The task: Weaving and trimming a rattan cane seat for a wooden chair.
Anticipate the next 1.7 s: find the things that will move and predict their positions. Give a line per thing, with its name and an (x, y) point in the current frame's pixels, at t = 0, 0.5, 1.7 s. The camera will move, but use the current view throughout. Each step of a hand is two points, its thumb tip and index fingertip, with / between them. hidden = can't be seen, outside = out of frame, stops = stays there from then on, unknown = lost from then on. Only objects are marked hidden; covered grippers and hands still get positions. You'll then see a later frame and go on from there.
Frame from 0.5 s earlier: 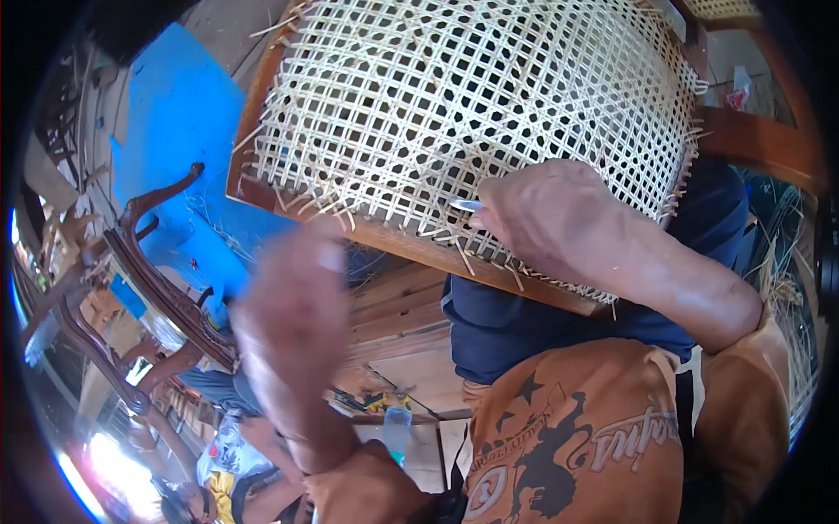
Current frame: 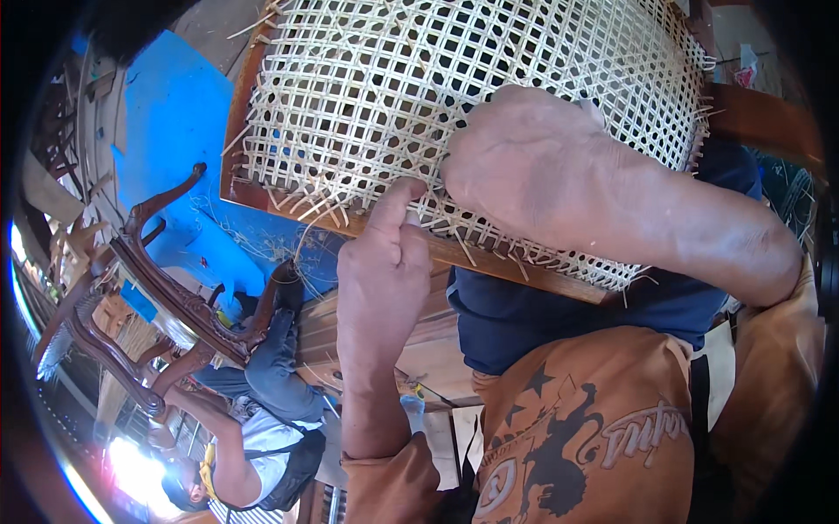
wooden chair with woven cane seat: (485, 98) (488, 93) (518, 58)
small metal cutting tool: (543, 163) (607, 142) (658, 218)
left hand: (405, 224)/(415, 194) (306, 241)/(305, 213) (200, 104)/(238, 113)
right hand: (496, 191)/(497, 189) (610, 162)/(618, 156) (648, 227)/(631, 214)

